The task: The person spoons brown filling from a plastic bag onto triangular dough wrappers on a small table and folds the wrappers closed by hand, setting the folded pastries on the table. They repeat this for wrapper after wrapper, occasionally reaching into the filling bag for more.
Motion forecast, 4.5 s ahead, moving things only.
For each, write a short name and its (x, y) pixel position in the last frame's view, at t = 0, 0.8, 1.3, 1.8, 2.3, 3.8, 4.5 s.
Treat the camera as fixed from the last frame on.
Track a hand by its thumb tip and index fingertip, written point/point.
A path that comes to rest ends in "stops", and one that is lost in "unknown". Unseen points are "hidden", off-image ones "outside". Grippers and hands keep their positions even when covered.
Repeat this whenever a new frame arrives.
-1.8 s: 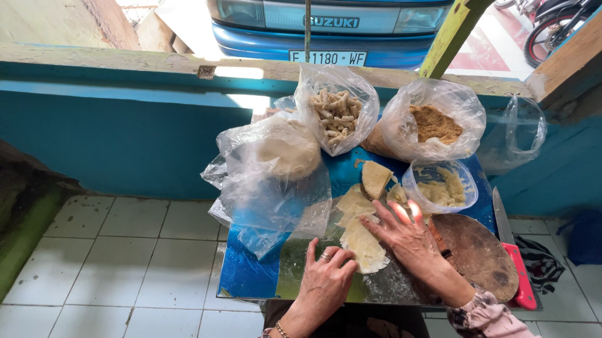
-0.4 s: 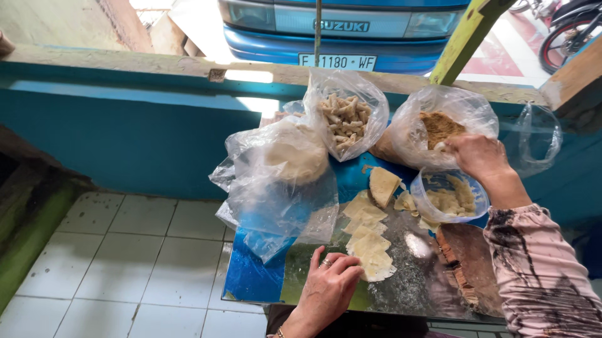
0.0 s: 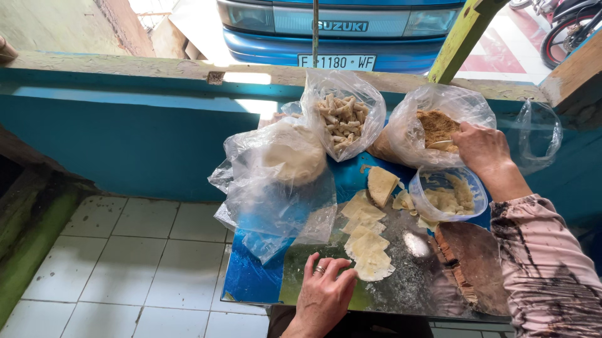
white plastic spoon: (440, 143) (442, 177) (385, 261) (383, 263) (456, 153) (445, 149) (445, 149)
triangular dough wrapper: (375, 269) (375, 269) (375, 269) (375, 269) (375, 269) (370, 267) (368, 279)
left hand: (352, 280)/(352, 275) (349, 276)/(353, 265) (361, 281)/(369, 265) (346, 277)/(349, 268) (359, 276)/(350, 271) (361, 268)/(359, 267) (361, 280)/(358, 279)
right hand: (451, 136)/(449, 138) (469, 181)/(460, 184) (413, 273)/(405, 256) (409, 284)/(407, 259) (483, 161)/(480, 161) (372, 274)/(372, 264) (370, 283)/(374, 276)

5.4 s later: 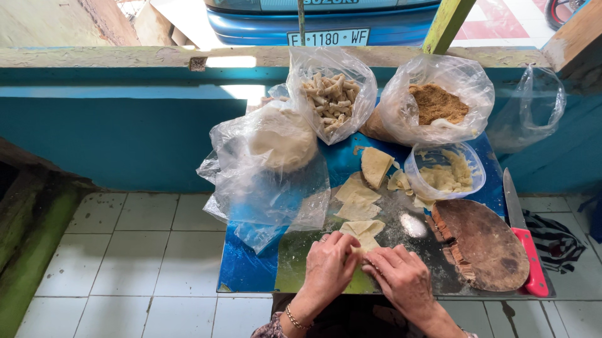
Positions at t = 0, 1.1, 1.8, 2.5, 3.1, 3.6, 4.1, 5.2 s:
triangular dough wrapper: (361, 253) (370, 281) (368, 280) (366, 280) (367, 284) hidden hidden hidden
triangular dough wrapper: (367, 242) (370, 254) (366, 252) (366, 252) (366, 252) (366, 252) (371, 255) (367, 265)
left hand: (356, 253)/(355, 252) (357, 244)/(353, 243) (365, 290)/(361, 288) (366, 290)/(364, 283) (363, 280)/(359, 280) (349, 245)/(343, 240) (350, 235)/(356, 210) (344, 273)/(346, 258)
right hand: (366, 265)/(368, 256) (374, 290)/(373, 282) (372, 283)/(376, 277) (372, 283)/(373, 275) (367, 291)/(368, 272) (354, 128)/(355, 102) (388, 220)/(381, 207) (441, 198)/(443, 188)

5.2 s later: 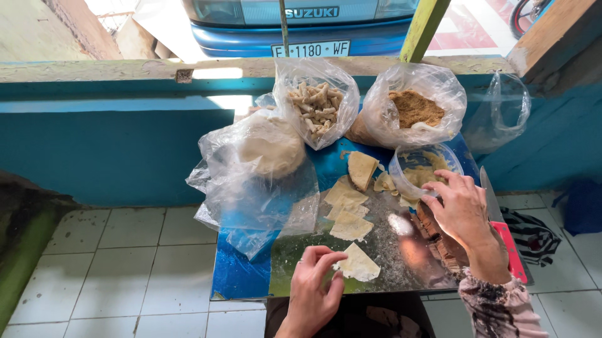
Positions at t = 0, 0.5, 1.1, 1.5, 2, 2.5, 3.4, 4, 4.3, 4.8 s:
white plastic spoon: (422, 127) (422, 127) (422, 127) (422, 127) (422, 127) (415, 116) (417, 115) (382, 229) (368, 258) (366, 259)
left hand: (336, 274)/(337, 260) (342, 269)/(345, 255) (341, 276)/(344, 262) (340, 279)/(343, 263) (342, 281)/(343, 269) (346, 282)/(344, 270) (343, 283)/(343, 269) (338, 268)/(341, 258) (347, 278)/(355, 261) (349, 282)/(356, 265)
right hand: (425, 197)/(426, 188) (420, 209)/(411, 198) (384, 258)/(368, 245) (412, 228)/(406, 210) (446, 145)/(442, 128) (404, 111)/(408, 116) (421, 94)/(421, 103) (404, 214)/(395, 219) (386, 255)/(383, 250) (382, 262)/(382, 255)

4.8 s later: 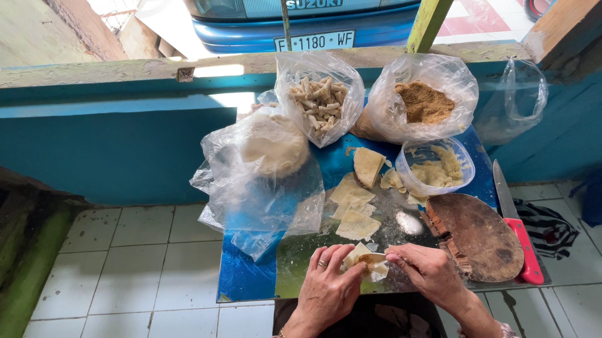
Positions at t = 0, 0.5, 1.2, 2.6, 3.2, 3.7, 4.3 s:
white plastic spoon: (374, 257) (398, 236) (431, 109) stops
left hand: (357, 281)/(364, 264) (345, 271)/(348, 258) (354, 266)/(346, 261) (353, 278)/(357, 269) (357, 274)/(353, 275) stops
right hand: (391, 259)/(391, 253) (424, 223)/(413, 224) (413, 191)/(417, 184) (372, 287)/(373, 264) (365, 276)/(369, 269) stops

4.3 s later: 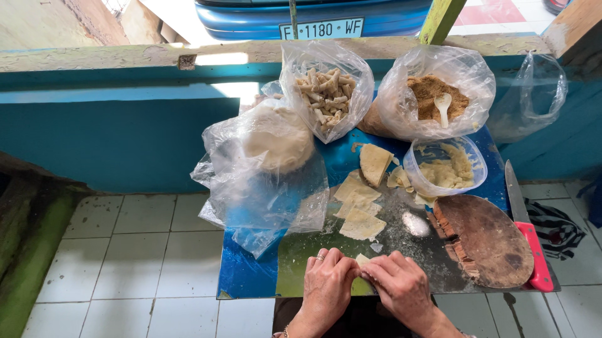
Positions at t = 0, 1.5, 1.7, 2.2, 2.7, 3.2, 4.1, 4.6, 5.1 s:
white plastic spoon: (443, 105) (443, 105) (443, 105) (430, 100) (446, 101) (377, 209) (375, 209) (447, 100) (437, 115)
triangular dough wrapper: (362, 266) (359, 179) hidden hidden hidden hidden hidden hidden hidden
left hand: (357, 270)/(355, 271) (348, 243)/(349, 249) (352, 244)/(350, 249) (365, 254)/(360, 254) (360, 254)/(357, 255) (348, 232)/(349, 220) (348, 234)/(350, 224) (345, 230)/(340, 226) (349, 226)/(342, 226)
right hand: (365, 275)/(367, 267) (371, 182)/(369, 177) (358, 85)/(360, 63) (434, 103)/(440, 107) (464, 98)/(464, 99) (402, 206)/(403, 205) (398, 207)/(397, 204) (462, 103)/(466, 101) (378, 220)/(384, 215)

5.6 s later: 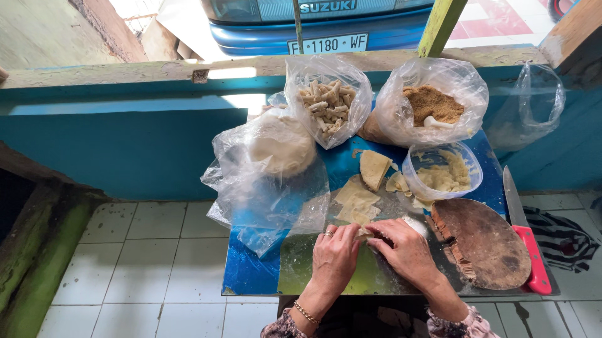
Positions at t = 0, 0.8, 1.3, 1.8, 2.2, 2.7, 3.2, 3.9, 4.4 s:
triangular dough wrapper: (364, 232) (362, 238) (361, 256) (360, 257) (359, 257) (360, 255) (358, 252) (359, 220) hidden
left hand: (358, 242)/(357, 230) (349, 249)/(354, 247) (357, 265)/(354, 262) (359, 267)/(354, 268) (360, 272)/(358, 270) (360, 268)/(356, 264) (356, 257)/(353, 252) (348, 242)/(345, 233) (346, 220)/(343, 218)
right hand: (370, 242)/(369, 226) (365, 252)/(370, 248) (367, 268)/(370, 264) (366, 269)/(368, 261) (364, 265)/(370, 261) (366, 263)/(368, 257) (366, 262)/(365, 252) (365, 218)/(359, 205) (377, 193)/(385, 189)

